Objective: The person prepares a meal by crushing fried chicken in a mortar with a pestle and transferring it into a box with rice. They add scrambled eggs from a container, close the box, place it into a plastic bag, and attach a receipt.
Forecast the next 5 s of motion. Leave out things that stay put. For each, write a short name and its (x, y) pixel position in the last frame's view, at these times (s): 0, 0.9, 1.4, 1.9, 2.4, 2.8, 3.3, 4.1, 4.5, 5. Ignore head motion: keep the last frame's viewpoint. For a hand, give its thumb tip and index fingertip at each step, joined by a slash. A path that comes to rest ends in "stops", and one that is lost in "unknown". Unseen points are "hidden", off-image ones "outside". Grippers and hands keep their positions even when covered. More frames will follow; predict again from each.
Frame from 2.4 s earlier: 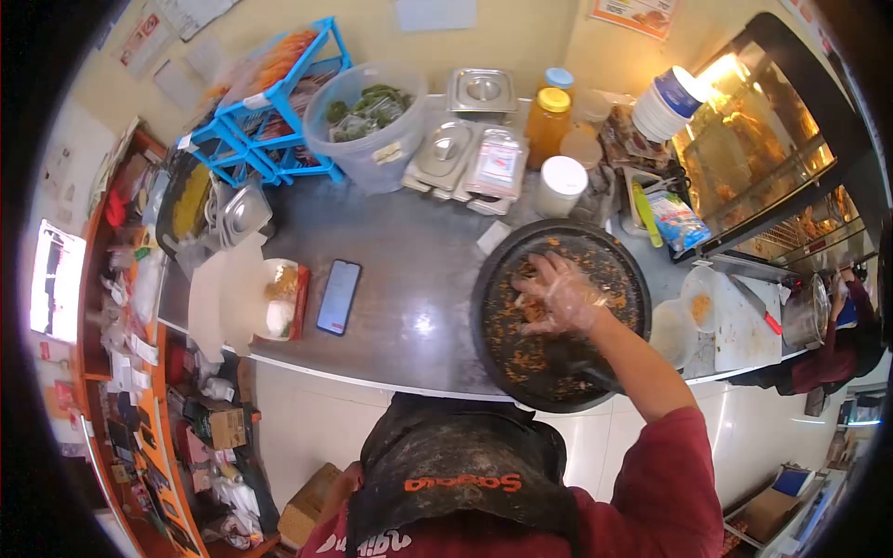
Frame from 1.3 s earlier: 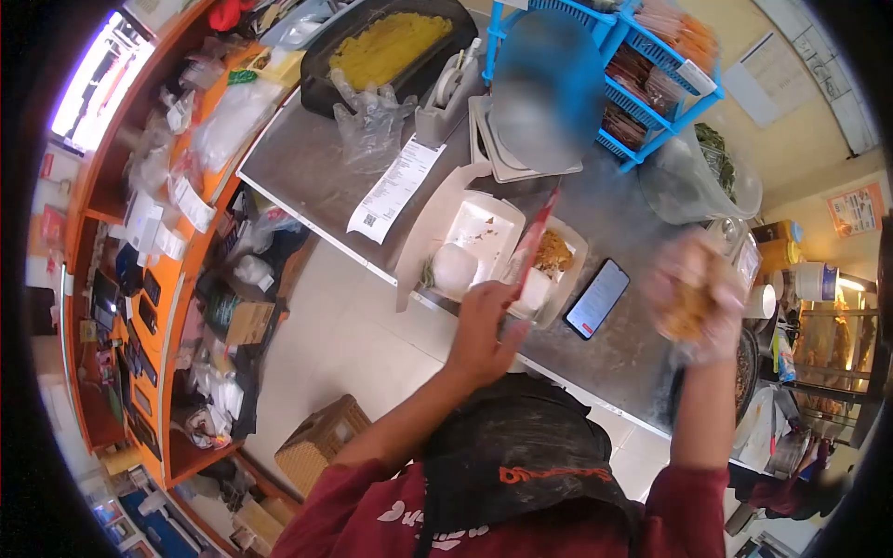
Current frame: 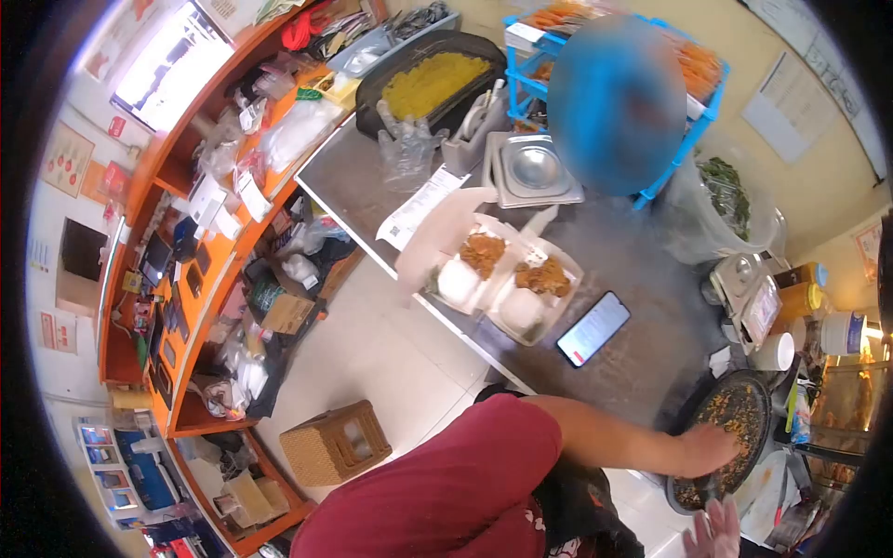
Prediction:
orange sauce packet: hidden hidden (697, 79) (533, 268) (500, 267) stops
left hand: (721, 468)/(723, 461) (762, 421)/(758, 406) (411, 356)/(410, 361) (355, 369)/(349, 373) (366, 362)/(364, 368) (366, 414)/(368, 421) (361, 391)/(364, 395) (361, 374)/(365, 374) (348, 396)/(348, 404) (359, 367)/(361, 369)
right hand: (742, 529)/(737, 499) (807, 423)/(807, 414) (689, 82)/(697, 85) (499, 203)/(501, 201) (534, 83)/(534, 74) (549, 82)/(550, 79) (585, 139)/(592, 141) (659, 120)/(665, 126) (656, 121)/(665, 123) (617, 212)/(618, 210)

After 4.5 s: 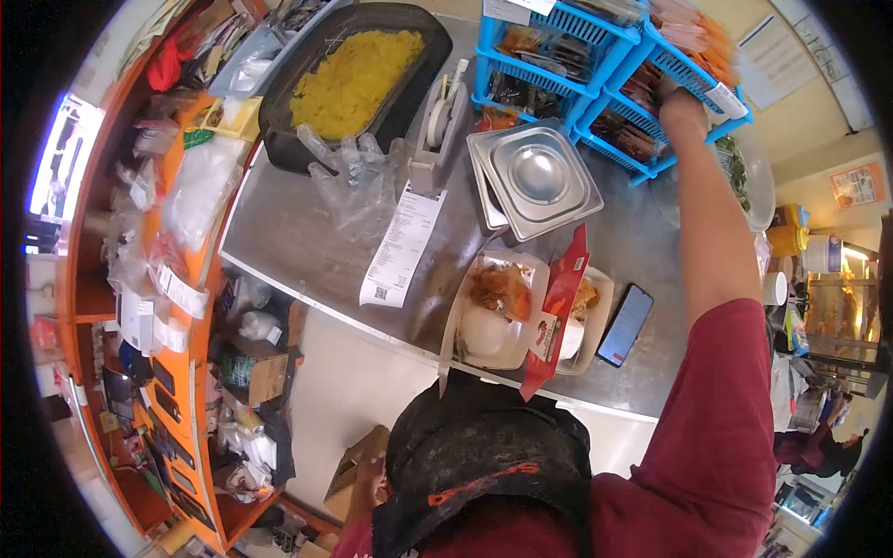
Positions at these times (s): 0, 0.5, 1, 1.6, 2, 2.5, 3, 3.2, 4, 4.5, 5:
square steel pan of scrambled eggs: (527, 183) (527, 183) (527, 183) (525, 173) (496, 145) (569, 196) (576, 230) (590, 234) (549, 250) (432, 174) (367, 195)
square steel lid: (540, 174) (540, 174) (533, 173) (632, 235) (596, 212) hidden hidden hidden hidden (605, 220) (605, 220)
black serving spoon: hidden hidden hidden (515, 173) (488, 139) (553, 166) (549, 254) (604, 242) (526, 248) (592, 253) (482, 298)
left hand: (387, 458)/(390, 464) (386, 429)/(387, 428) (397, 319)/(403, 327) (489, 179)/(482, 180) (440, 177)/(437, 180) (510, 280)/(514, 257) (506, 294)/(507, 270) (513, 297)/(496, 310) (502, 231)/(459, 247) (341, 176)/(332, 223) (285, 218)/(293, 259)
right hand: (670, 102)/(673, 100) (676, 244)/(678, 243) (589, 187)/(596, 198) (669, 264)/(662, 266) (635, 238)/(635, 245) (548, 248)/(577, 257) (621, 325)/(607, 277) (626, 330)/(622, 299) (568, 251)/(568, 271) (656, 283)/(642, 285) (514, 337)/(516, 328)

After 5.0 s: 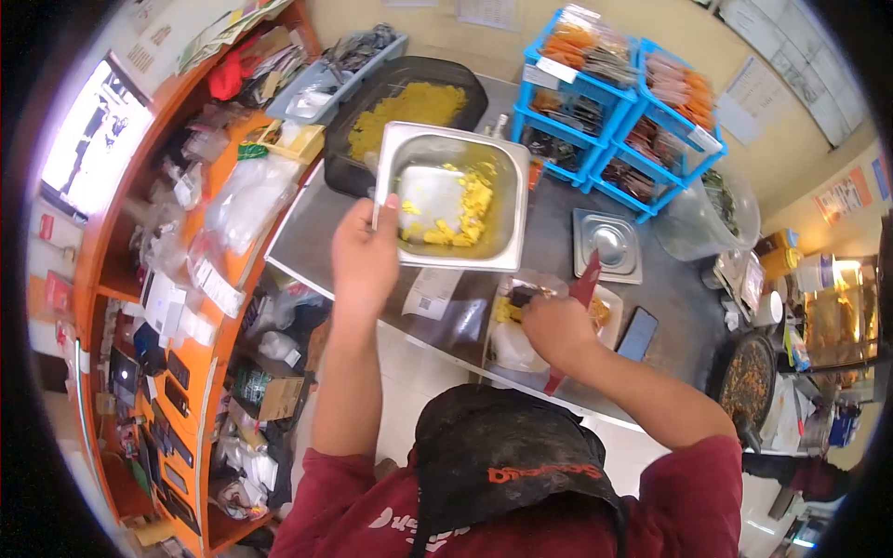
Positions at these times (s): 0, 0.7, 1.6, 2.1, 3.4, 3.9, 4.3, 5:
square steel pan of scrambled eggs: (451, 197) (504, 226) (523, 252) (528, 246) (509, 226) (533, 240) (537, 235) (557, 227)
black serving spoon: (518, 299) (530, 215) (480, 272) (512, 261) (641, 269) (507, 269) (510, 218) (518, 232)
left hand: (394, 199)/(391, 233) (446, 236)/(436, 249) (468, 248)/(455, 257) (483, 213)/(458, 233) (445, 232)/(435, 252) (481, 235)/(461, 253) (474, 235)/(459, 244) (529, 241)/(508, 249)
right hand: (544, 330)/(545, 324) (570, 275)/(567, 260) (520, 286)/(510, 283) (569, 267)/(553, 274) (652, 328)/(647, 309) (563, 313)/(560, 292) (567, 283)/(548, 240) (549, 302)/(538, 284)

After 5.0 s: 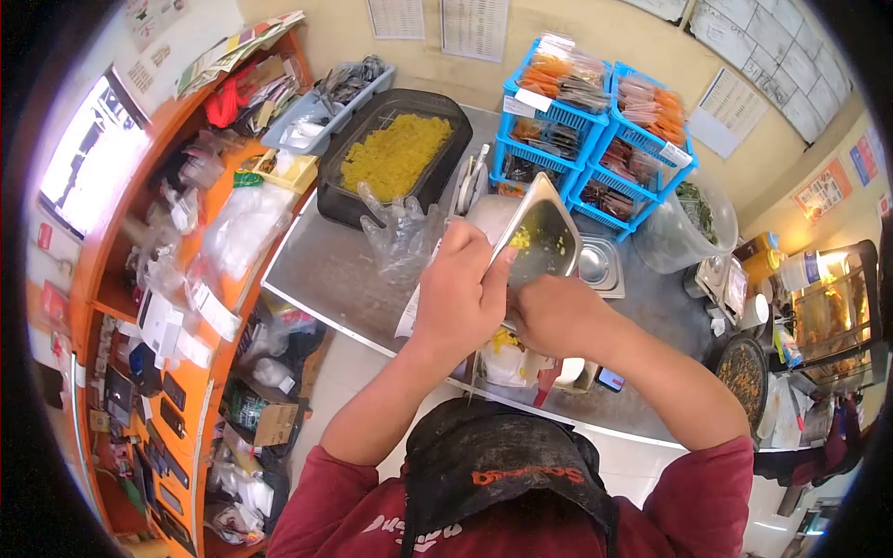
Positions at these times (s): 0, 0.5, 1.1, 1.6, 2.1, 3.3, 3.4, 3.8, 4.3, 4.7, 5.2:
red takeaway meal box: (508, 359) (508, 359) (508, 359) (508, 359) (508, 359) (508, 359) (508, 359) (493, 344) (436, 338) (427, 324) (446, 343)
handful of crushed fried chicken: hidden hidden (515, 320) (515, 320) (515, 320) (515, 320) (515, 320) (513, 338) (464, 345) (454, 337) (466, 348)
orange sauce packet: (529, 332) (529, 332) (529, 332) (529, 332) (529, 332) (529, 332) (529, 332) (511, 357) (453, 361) (443, 357) (448, 374)
square steel pan of scrambled eggs: (533, 244) (531, 258) (521, 192) (526, 222) stops
square steel lid: (597, 264) (597, 264) (597, 264) (597, 264) (591, 263) (541, 217) stops
black serving spoon: (499, 251) (504, 260) (593, 324) (530, 224) (529, 231) hidden hidden hidden hidden hidden hidden
left hand: (507, 255)/(488, 263) (510, 234)/(484, 246) (478, 188)/(474, 212) (496, 215)/(488, 236) (497, 216)/(495, 234) (497, 411)/(488, 420) (512, 400)/(506, 410) (455, 371)/(454, 377) (392, 333)/(388, 332) (404, 293)/(401, 285) (438, 315)/(438, 296)
right hand: (530, 313)/(520, 298) (554, 273)/(539, 292) (609, 359)/(607, 350) (552, 235)/(555, 238) (616, 282)/(632, 285) (561, 248)/(566, 255) (558, 246)/(563, 251) (589, 271)/(599, 253) (498, 342)/(500, 309) (487, 323)/(491, 316) (502, 342)/(507, 332)

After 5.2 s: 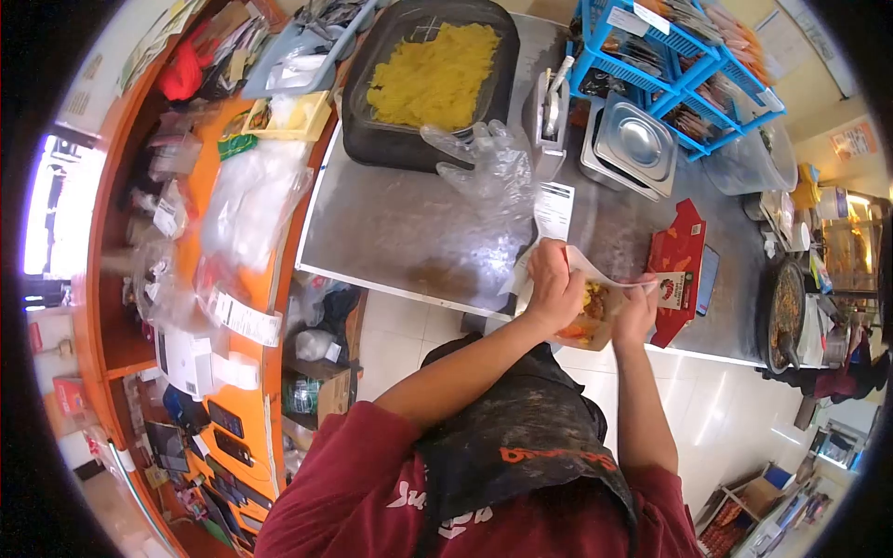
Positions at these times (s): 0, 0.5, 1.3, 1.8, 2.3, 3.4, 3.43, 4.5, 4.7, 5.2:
red takeaway meal box: (583, 304) (583, 310) (575, 313) (580, 313) (578, 314) (573, 310) (573, 310) (571, 297) (564, 300) (564, 300)
clear plastic glove: (488, 169) (488, 169) (488, 169) (488, 169) (488, 169) (488, 169) (488, 169) (804, 275) (808, 304) hidden
left hand: (566, 270)/(564, 248) (559, 315)/(566, 283) (549, 345)/(585, 297) (547, 346)/(586, 306) (545, 342)/(587, 307) (553, 346)/(581, 310) (555, 347)/(583, 309) (561, 330)/(575, 296) (599, 326)/(608, 286) (531, 290)/(508, 281)
right hand: (631, 290)/(633, 278) (630, 324)/(625, 298) (575, 361)/(619, 291) (592, 332)/(620, 300) (611, 304)/(621, 284) (579, 358)/(588, 300) (579, 357)/(589, 299) (813, 289)/(812, 287) (813, 311)/(810, 310) (821, 290)/(823, 285)

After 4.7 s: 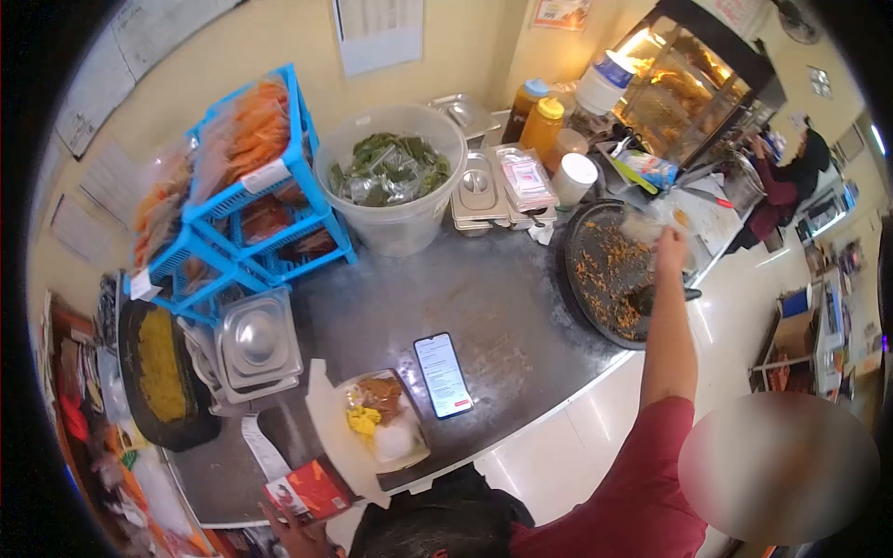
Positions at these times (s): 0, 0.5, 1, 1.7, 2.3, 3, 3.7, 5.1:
red takeaway meal box: (310, 492) (310, 492) (310, 492) (310, 492) (309, 494) (306, 495) (301, 495) (219, 511)
red takeaway meal box: (380, 423) (380, 423) (380, 423) (380, 423) (380, 423) (380, 423) (380, 423) (337, 455)
strip of clear tape: hidden hidden hidden (242, 427) (315, 525) (321, 520) (336, 509) hidden
left hand: (316, 516)/(283, 497) (259, 514)/(255, 509) (196, 417)/(222, 408) (233, 413)/(240, 419) (291, 509)/(290, 500) (310, 530)/(305, 508) (313, 520)/(293, 491) (265, 467)/(262, 463)
right hand: (662, 228)/(659, 229) (637, 217)/(639, 204) (189, 414)/(191, 393) (248, 439)/(251, 430) (318, 530)/(326, 527) (328, 529)/(327, 523) (343, 516)/(362, 522) (344, 441)/(346, 420)

